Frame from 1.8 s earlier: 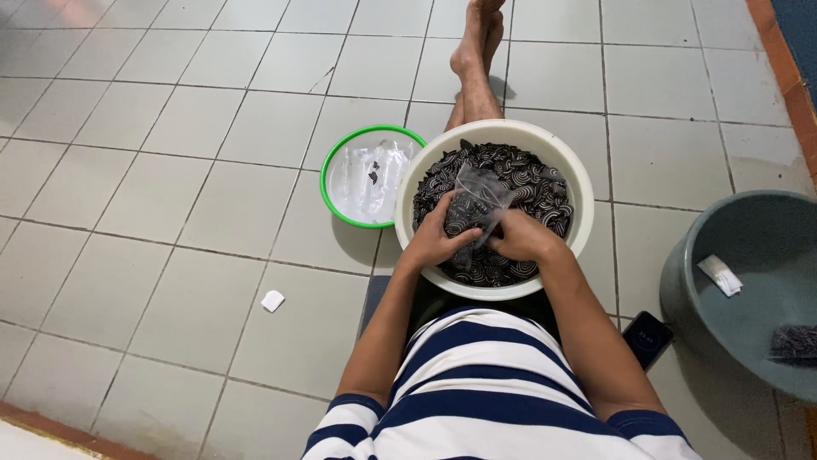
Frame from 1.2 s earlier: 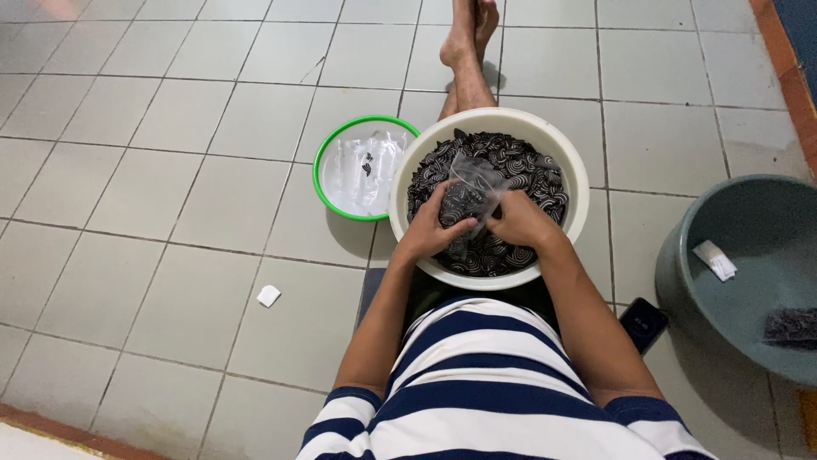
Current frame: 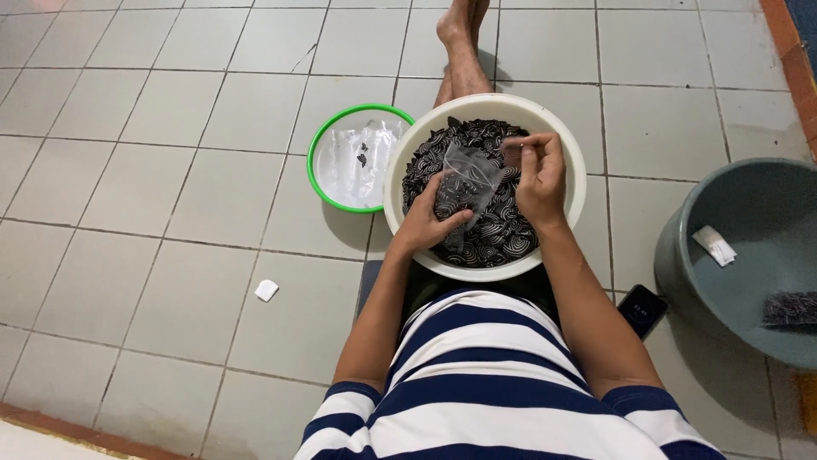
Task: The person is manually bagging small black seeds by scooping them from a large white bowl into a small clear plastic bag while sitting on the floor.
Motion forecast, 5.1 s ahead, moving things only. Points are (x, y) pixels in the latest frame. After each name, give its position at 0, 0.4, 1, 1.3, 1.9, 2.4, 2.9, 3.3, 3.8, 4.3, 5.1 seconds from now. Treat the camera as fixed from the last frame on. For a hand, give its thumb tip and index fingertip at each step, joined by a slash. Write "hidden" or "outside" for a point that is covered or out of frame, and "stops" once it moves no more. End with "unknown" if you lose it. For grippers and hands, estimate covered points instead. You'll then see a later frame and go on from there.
right hand: (530, 144)/(523, 141) (503, 171)/(500, 158) (505, 164)/(491, 166) (505, 162)/(492, 166) (516, 164)/(499, 146) (502, 157)/(499, 150) (502, 159)/(487, 154) (501, 187)/(486, 173) (481, 213)/(488, 223) (511, 160)/(495, 144) (485, 224)/(480, 210)

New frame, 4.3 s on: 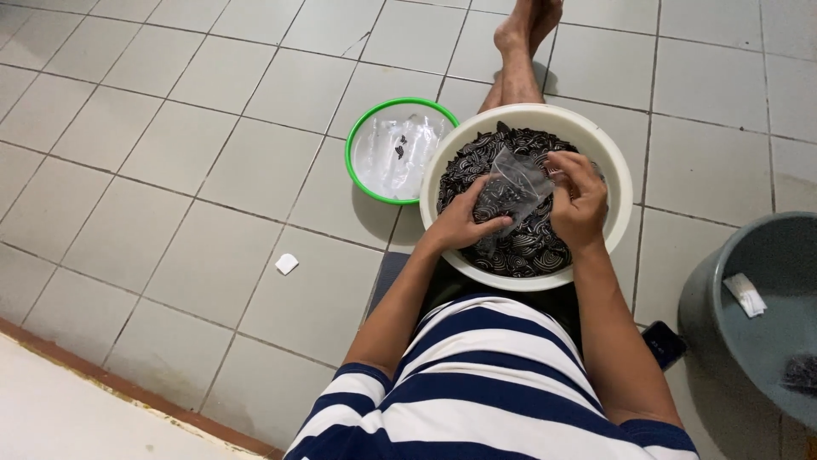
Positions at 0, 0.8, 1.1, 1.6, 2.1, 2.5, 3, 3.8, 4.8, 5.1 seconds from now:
right hand: (560, 173)/(547, 154) (518, 233)/(514, 218) (520, 231)/(512, 218) (512, 235)/(518, 233) (531, 202)/(525, 192) (552, 175)/(543, 165) (555, 179)/(533, 156) (519, 238)/(514, 219) (554, 164)/(554, 156) (556, 165)/(555, 162)

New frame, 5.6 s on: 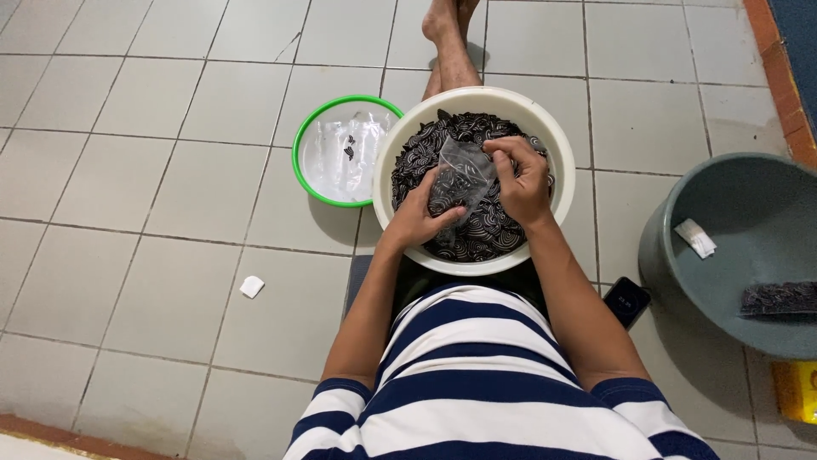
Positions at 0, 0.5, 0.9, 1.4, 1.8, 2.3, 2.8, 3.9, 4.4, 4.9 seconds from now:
right hand: (499, 150)/(483, 146) (476, 221)/(467, 206) (478, 214)/(480, 204) (479, 208)/(479, 200) (491, 156)/(488, 148) (491, 151)/(489, 149) (481, 201)/(475, 186) (480, 195)/(480, 186) (479, 196)/(482, 201) (477, 212)/(482, 188)

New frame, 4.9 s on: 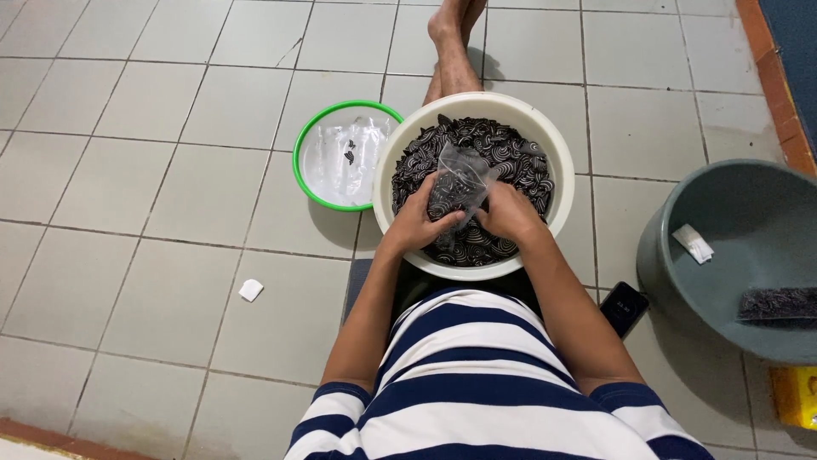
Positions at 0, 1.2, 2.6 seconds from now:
right hand: (478, 216)/(482, 192) (495, 157)/(499, 153) (502, 150)/(509, 150)

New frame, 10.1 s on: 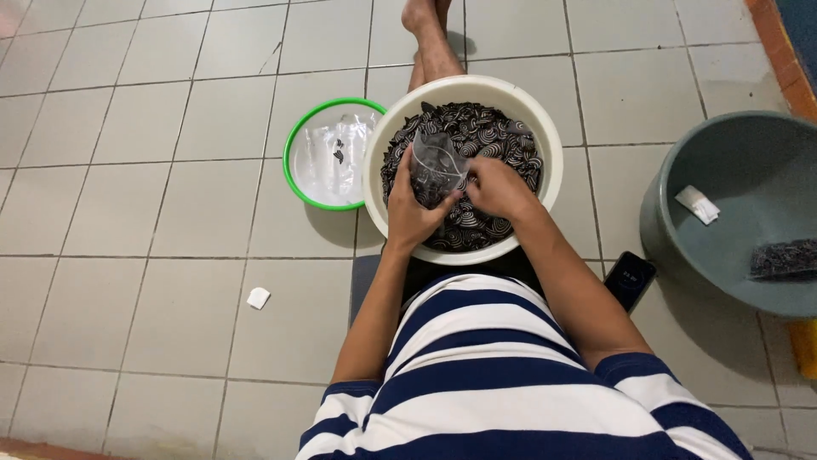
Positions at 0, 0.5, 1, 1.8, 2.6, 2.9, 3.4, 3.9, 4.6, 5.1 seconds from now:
left hand: (460, 195)/(411, 143) (462, 205)/(414, 146) (459, 204)/(420, 152) (452, 209)/(417, 162) (447, 206)/(413, 157) (449, 209)/(412, 161) (448, 210)/(414, 160) (446, 209)/(414, 161) (446, 206)/(418, 158) (455, 207)/(418, 156)
right hand: (475, 185)/(467, 178) (465, 210)/(466, 209) (461, 206)/(460, 205) (483, 159)/(463, 139) (453, 211)/(459, 214) (445, 219)/(458, 220) (447, 212)/(458, 216) (459, 159)/(452, 155) (474, 161)/(461, 136) (458, 206)/(456, 201)

